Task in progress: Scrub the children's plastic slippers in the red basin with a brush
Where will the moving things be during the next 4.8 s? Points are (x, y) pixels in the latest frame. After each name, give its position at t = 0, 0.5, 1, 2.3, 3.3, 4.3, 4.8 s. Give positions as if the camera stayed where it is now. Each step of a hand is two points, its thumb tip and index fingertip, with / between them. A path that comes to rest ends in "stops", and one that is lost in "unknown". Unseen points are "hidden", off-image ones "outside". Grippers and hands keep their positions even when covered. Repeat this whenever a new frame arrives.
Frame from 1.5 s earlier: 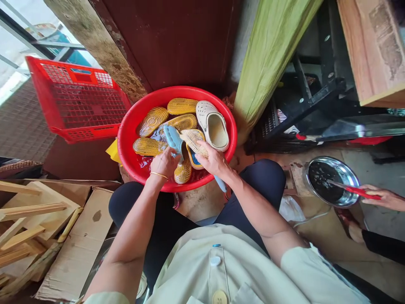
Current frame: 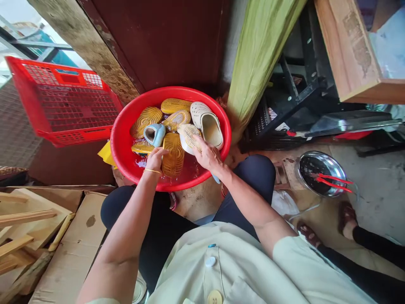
scrub brush with blue handle: (197, 148) (182, 139) (192, 144) (198, 147) (179, 148) (185, 162) (177, 164)
small yellow clog: hidden hidden hidden (165, 166) (169, 159) (152, 148) (178, 142)
right hand: (195, 149)/(192, 135) (180, 145)/(176, 134) (188, 147)/(185, 138) (192, 149)/(190, 137) (184, 154)/(177, 143) (183, 163)/(176, 152) (174, 165)/(166, 155)

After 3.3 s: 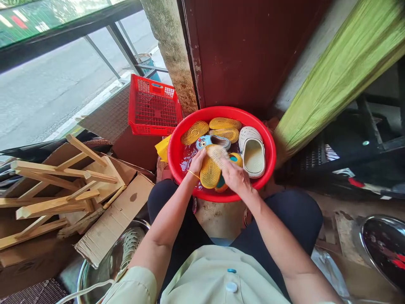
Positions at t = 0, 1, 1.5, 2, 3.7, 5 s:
scrub brush with blue handle: (223, 162) (226, 178) (219, 177) (234, 163) (240, 167) (236, 170)
small yellow clog: (211, 170) (198, 155) (221, 156) (224, 160) (222, 165) (218, 166)
yellow slipper with white-edged sole: (187, 154) (187, 154) (187, 154) (187, 154) (187, 154) (209, 154)
left hand: (209, 150)/(210, 150) (184, 145)/(192, 144) (212, 154)/(213, 155) (230, 168)/(216, 152) (221, 156)/(223, 156) (202, 158)/(202, 149)
right hand: (225, 169)/(222, 157) (224, 178)/(220, 166) (217, 178)/(212, 166) (239, 158)/(242, 148) (237, 162)/(238, 150) (231, 166)/(231, 155)

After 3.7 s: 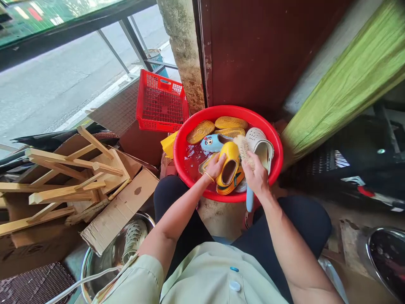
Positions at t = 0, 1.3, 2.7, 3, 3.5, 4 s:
scrub brush with blue handle: (247, 167) (242, 170) (255, 166) (223, 171) (258, 167) (271, 170)
yellow slipper with white-edged sole: (206, 165) (215, 152) (226, 155) (221, 143) (230, 156) (226, 155)
left hand: (227, 155)/(229, 155) (209, 156)/(208, 147) (210, 154)/(206, 146) (208, 151)/(213, 154) (219, 157)/(218, 151) (220, 160)/(217, 150)
right hand: (244, 163)/(245, 151) (237, 166)/(237, 155) (252, 157)/(253, 148) (226, 179)/(222, 165) (257, 158)/(259, 148) (268, 158)/(268, 152)

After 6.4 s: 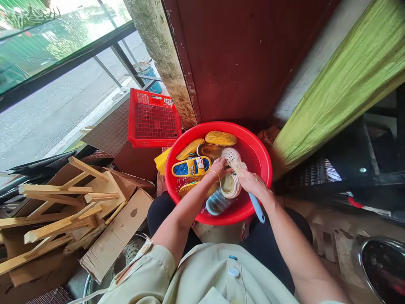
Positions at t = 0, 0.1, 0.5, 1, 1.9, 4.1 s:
scrub brush with blue handle: (247, 186) (250, 190) (245, 175) (249, 183) (249, 184) (232, 188)
white perforated clog: (230, 172) (233, 175) (235, 179) (241, 179) (247, 175) (242, 175)
yellow slipper with ridged sole: (211, 150) (211, 150) (211, 150) (211, 150) (225, 151) (204, 175)
right hand: (240, 178)/(239, 168) (241, 180)/(239, 169) (239, 166)/(238, 159) (244, 173)/(245, 161) (243, 176)/(242, 166) (225, 185)/(221, 175)

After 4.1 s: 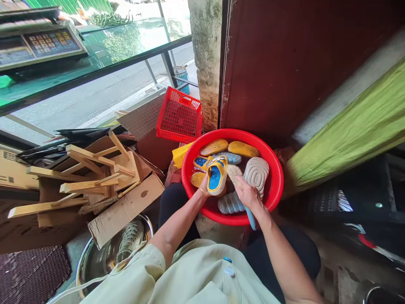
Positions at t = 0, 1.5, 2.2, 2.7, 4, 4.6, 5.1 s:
scrub brush with blue handle: (242, 192) (257, 205) (267, 197) (263, 202) (263, 198) (253, 188) (242, 183)
light blue cartoon clog: (231, 203) (231, 203) (231, 203) (242, 205) (227, 194) (236, 169) (233, 176)
yellow slipper with ridged sole: (216, 175) (222, 179) (235, 160) (246, 169) stops
left hand: (211, 170)/(221, 171) (219, 171)/(222, 172) (236, 177)/(237, 170) (236, 214)/(239, 192) (210, 199)/(224, 181) (230, 179)/(223, 161) (230, 178)/(230, 173)
right hand: (236, 187)/(233, 178) (250, 198)/(246, 187) (262, 188)/(266, 180) (257, 190)/(260, 180) (260, 192)/(264, 180) (249, 187)/(251, 175) (239, 181)/(238, 171)

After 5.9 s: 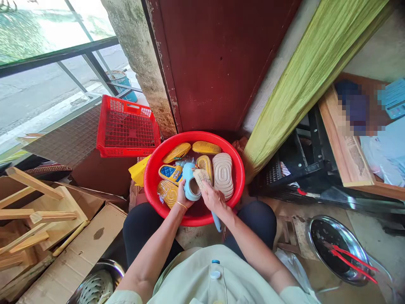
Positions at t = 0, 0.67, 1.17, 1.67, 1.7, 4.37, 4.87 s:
scrub brush with blue handle: (208, 192) (213, 203) (210, 206) (215, 206) (215, 206) (216, 192) (207, 189)
light blue cartoon clog: (191, 181) (192, 181) (194, 180) (190, 174) (190, 174) (168, 170) (168, 170)
yellow slipper with ridged sole: (204, 166) (204, 166) (204, 166) (204, 166) (204, 166) hidden (198, 178)
left hand: (188, 180)/(196, 180) (188, 180)/(198, 177) (189, 180)/(198, 179) (188, 178)/(191, 175) (189, 177)/(190, 173) unknown
right hand: (203, 190)/(202, 180) (209, 199)/(207, 189) (206, 203)/(202, 192) (208, 205)/(204, 195) (210, 203)/(206, 193) (213, 193)/(215, 182) (205, 188)/(204, 177)

